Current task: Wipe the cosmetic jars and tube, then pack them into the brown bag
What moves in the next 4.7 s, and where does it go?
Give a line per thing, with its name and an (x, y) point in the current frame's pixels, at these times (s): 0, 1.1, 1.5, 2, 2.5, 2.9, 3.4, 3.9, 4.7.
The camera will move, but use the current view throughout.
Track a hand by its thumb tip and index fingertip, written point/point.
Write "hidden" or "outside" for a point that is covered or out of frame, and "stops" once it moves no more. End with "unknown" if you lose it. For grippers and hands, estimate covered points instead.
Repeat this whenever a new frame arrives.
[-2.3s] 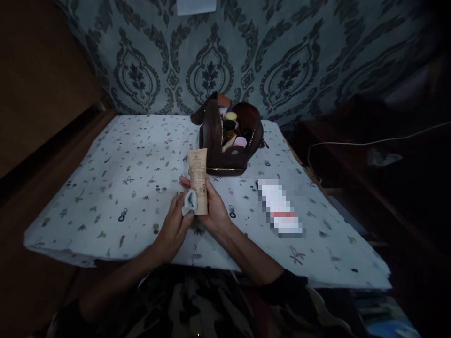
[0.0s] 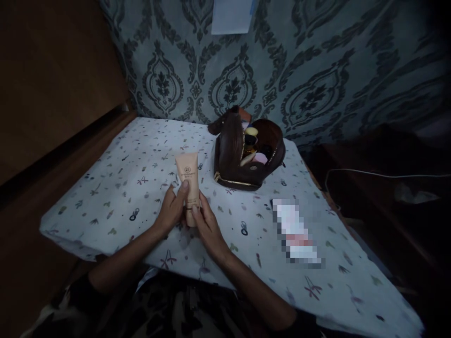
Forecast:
beige cosmetic tube: (189, 188) (188, 190) (188, 189) (183, 191) (185, 192) (180, 191) (185, 189) (196, 179) (189, 182)
small white wipe: hidden (174, 189) (171, 179) (168, 167) (169, 172) (170, 173) (171, 174) (171, 175) (171, 178)
left hand: (193, 181)/(193, 188) (187, 183)/(191, 188) (185, 177)/(187, 179) (177, 161)/(171, 167) (184, 167)/(183, 166) (178, 161)/(174, 165) (165, 155)/(176, 159) (193, 186)/(194, 181) (188, 174)/(185, 176)
right hand: (192, 203)/(191, 187) (190, 207)/(186, 205) (185, 214)/(190, 207) (193, 205)/(185, 200) (189, 209)/(191, 192) (188, 210)/(180, 203) (186, 213)/(190, 193) (194, 206)/(199, 184) (189, 211)/(192, 195)

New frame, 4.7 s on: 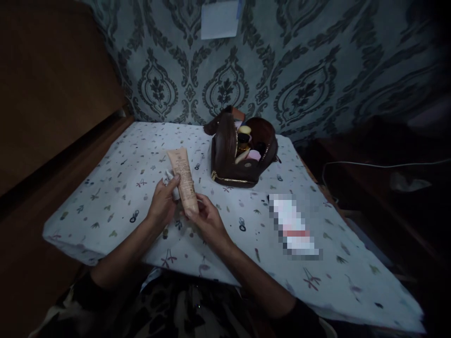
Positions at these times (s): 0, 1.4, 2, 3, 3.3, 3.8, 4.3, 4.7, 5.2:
beige cosmetic tube: (185, 181) (185, 201) (182, 202) (188, 202) (225, 171) (251, 129) (255, 134) (258, 137) (259, 138)
small white wipe: (168, 178) (183, 200) (169, 191) (173, 194) (203, 166) (250, 109) (254, 118) (256, 125) (258, 132)
left hand: (183, 173)/(181, 176) (188, 203)/(190, 196) (175, 195)/(173, 190) (177, 197)/(185, 192) (210, 173)/(211, 168) (273, 118)/(259, 120) unknown
right hand: (186, 209)/(189, 194) (197, 216)/(198, 202) (193, 208)/(197, 210) (198, 211)/(202, 207) (245, 179)/(240, 173) (287, 128)/(288, 120) (277, 143)/(271, 138) (273, 146)/(268, 140) (265, 149)/(263, 145)

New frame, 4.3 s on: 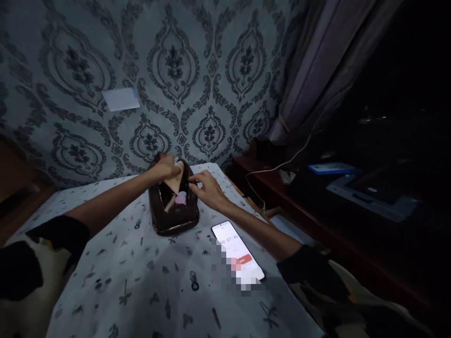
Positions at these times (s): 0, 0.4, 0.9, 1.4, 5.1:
small white wipe: (164, 171) (170, 174) (177, 177) (132, 178) hidden
right hand: (191, 185)/(187, 181) (189, 187)/(185, 183) (185, 192)/(184, 187) (204, 181)/(201, 174) (157, 182)/(159, 170)

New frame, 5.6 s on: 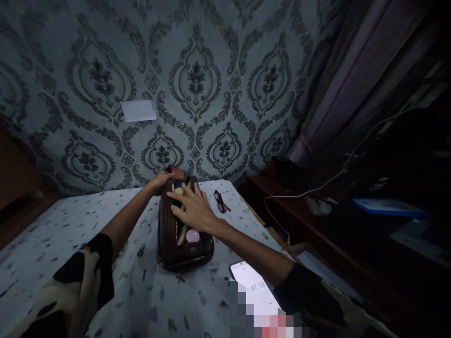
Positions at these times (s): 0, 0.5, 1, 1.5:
left hand: (177, 171)/(176, 173) (178, 158)/(177, 160) (184, 175)/(184, 169) (177, 187)/(187, 184)

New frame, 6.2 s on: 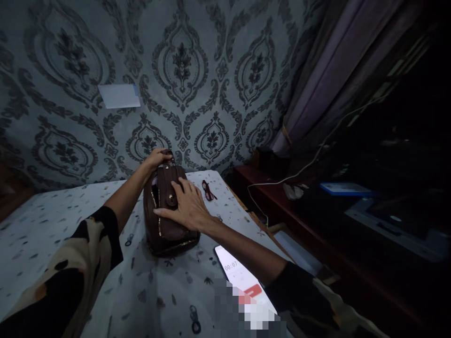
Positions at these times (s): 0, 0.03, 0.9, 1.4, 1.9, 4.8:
left hand: (176, 157)/(173, 156) (176, 157)/(173, 156) (158, 165)/(160, 165) (155, 163)/(156, 167) (155, 160)/(159, 163) (174, 163)/(172, 163)
right hand: (154, 210)/(170, 182) (154, 210)/(169, 182) (147, 217)/(154, 190) (147, 217)/(156, 191) unknown

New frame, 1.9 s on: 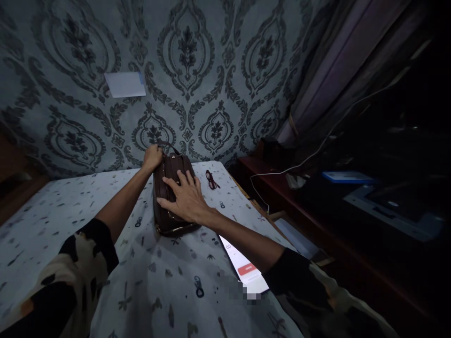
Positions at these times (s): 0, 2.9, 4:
left hand: (161, 149)/(165, 152) (180, 152)/(178, 152) (165, 151)/(163, 154)

